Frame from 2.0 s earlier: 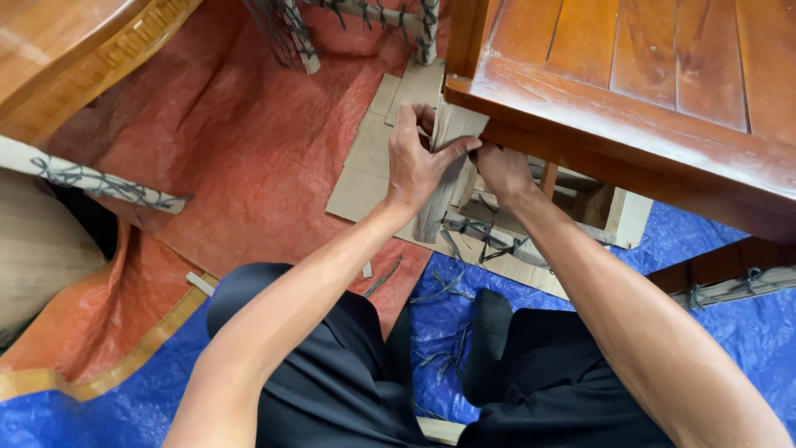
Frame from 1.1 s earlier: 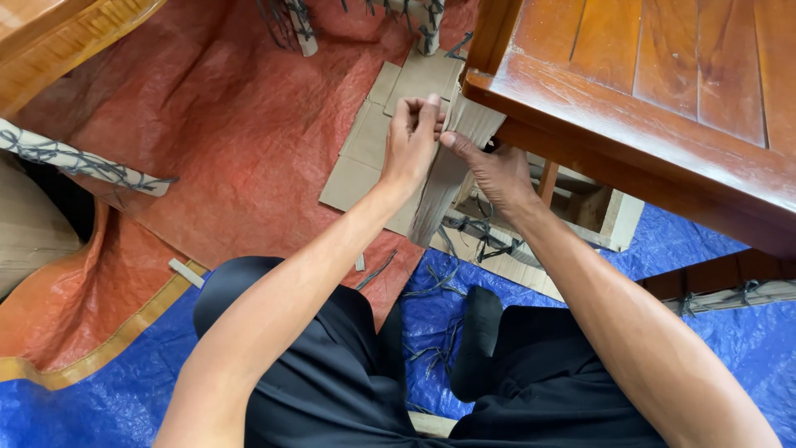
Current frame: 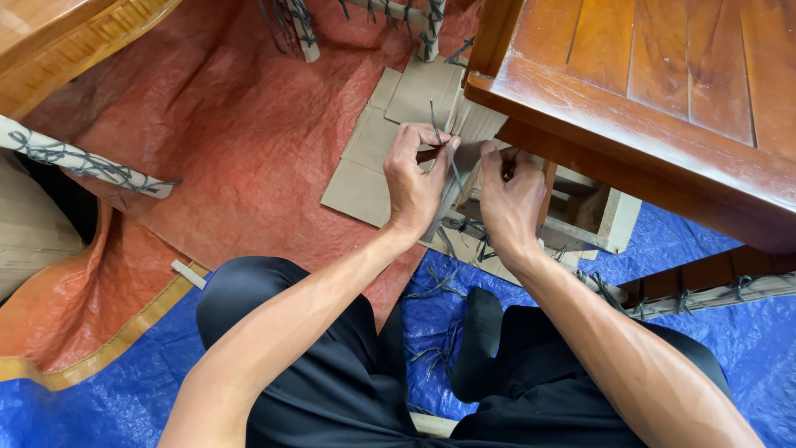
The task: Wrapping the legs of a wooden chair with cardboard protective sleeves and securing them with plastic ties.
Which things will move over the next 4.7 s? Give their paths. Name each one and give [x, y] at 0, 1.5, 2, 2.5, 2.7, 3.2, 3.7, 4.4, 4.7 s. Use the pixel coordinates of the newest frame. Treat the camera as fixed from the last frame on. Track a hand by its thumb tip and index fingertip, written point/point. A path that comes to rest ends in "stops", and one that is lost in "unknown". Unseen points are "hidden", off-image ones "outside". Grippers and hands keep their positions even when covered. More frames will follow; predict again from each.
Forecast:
dark gray plastic tie: [448, 157] [451, 151] [458, 136] [440, 140] [455, 134] [449, 147] [461, 146] [467, 134] [473, 132]
left hand: [455, 138]/[442, 148] [451, 143]/[456, 141] [452, 142]/[452, 124] [432, 131]/[425, 126] [417, 126]/[415, 115] [441, 139]/[443, 137] [459, 122]/[461, 128] [442, 95]/[447, 98] [448, 88]/[452, 93]
right hand: [492, 149]/[487, 166] [449, 147]/[440, 133] [448, 138]/[458, 148] [450, 139]/[453, 146] [450, 140]/[453, 148] [454, 145]/[455, 139] [460, 135]/[460, 136] [492, 154]/[492, 150] [483, 143]/[489, 143]

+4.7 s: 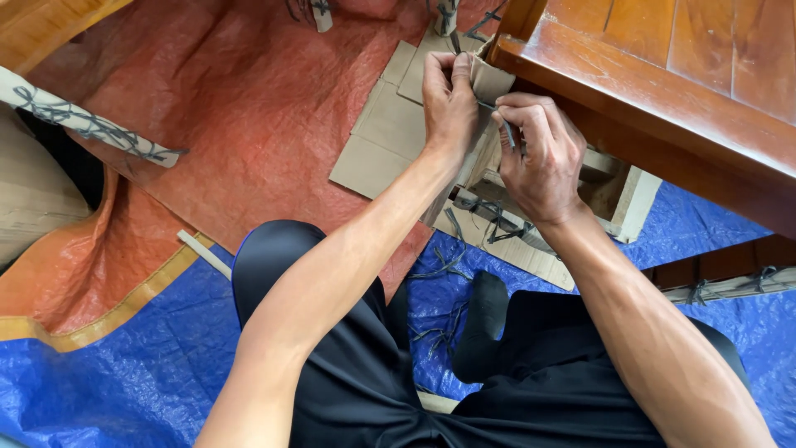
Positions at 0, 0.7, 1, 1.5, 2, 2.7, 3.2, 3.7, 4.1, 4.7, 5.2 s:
dark gray plastic tie: [486, 106] [465, 90] [465, 102] [459, 105] [465, 114] [469, 99] [458, 87] [464, 97] [466, 101] [463, 95] [452, 108]
left hand: [461, 57]/[465, 64] [439, 72]/[441, 77] [460, 112]/[458, 114] [451, 88]/[470, 82] [469, 104]/[471, 98] [471, 85]/[466, 96] [443, 81]/[455, 75] [449, 81]/[448, 78] [434, 62]/[436, 73] [472, 109]/[478, 99] [451, 101]/[457, 97]
right hand: [497, 117]/[504, 117] [486, 99]/[497, 100] [465, 90]/[470, 87] [468, 100]/[466, 107] [476, 111]/[471, 103] [472, 98]/[473, 96] [469, 93]/[463, 75] [484, 111]/[479, 89] [483, 113]/[477, 116] [476, 91]/[475, 93] [466, 107]/[466, 103]

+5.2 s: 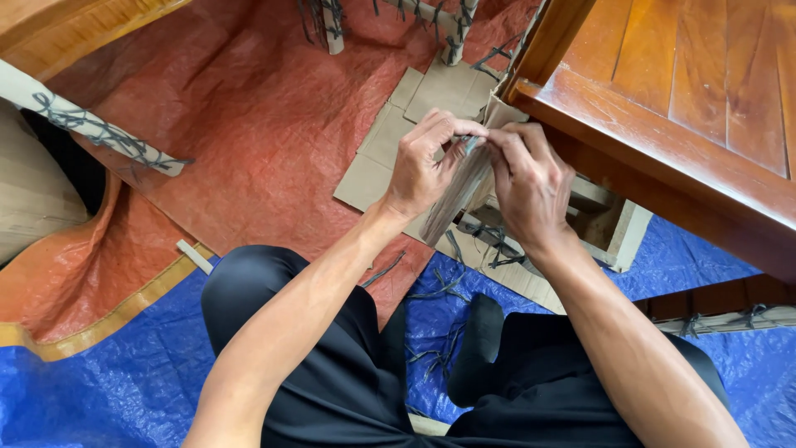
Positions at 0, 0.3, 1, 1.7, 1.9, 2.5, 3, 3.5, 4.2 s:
dark gray plastic tie: [478, 139] [478, 128] [477, 137] [495, 138] [499, 142] [497, 130] stops
left hand: [479, 133]/[485, 130] [447, 112]/[444, 115] [465, 108]/[479, 111] [491, 136]/[487, 131] [490, 132]/[486, 132] [497, 121]/[496, 121] [485, 114]/[485, 116] [481, 113]/[482, 114] [468, 104]/[470, 100]
right hand: [490, 139]/[490, 135] [494, 130]/[486, 129] [482, 142]/[483, 138] [497, 131]/[497, 126] [500, 130]/[499, 130] [497, 129]/[499, 132] [499, 139]/[506, 143] [500, 142]/[508, 144] [503, 164]/[522, 147]

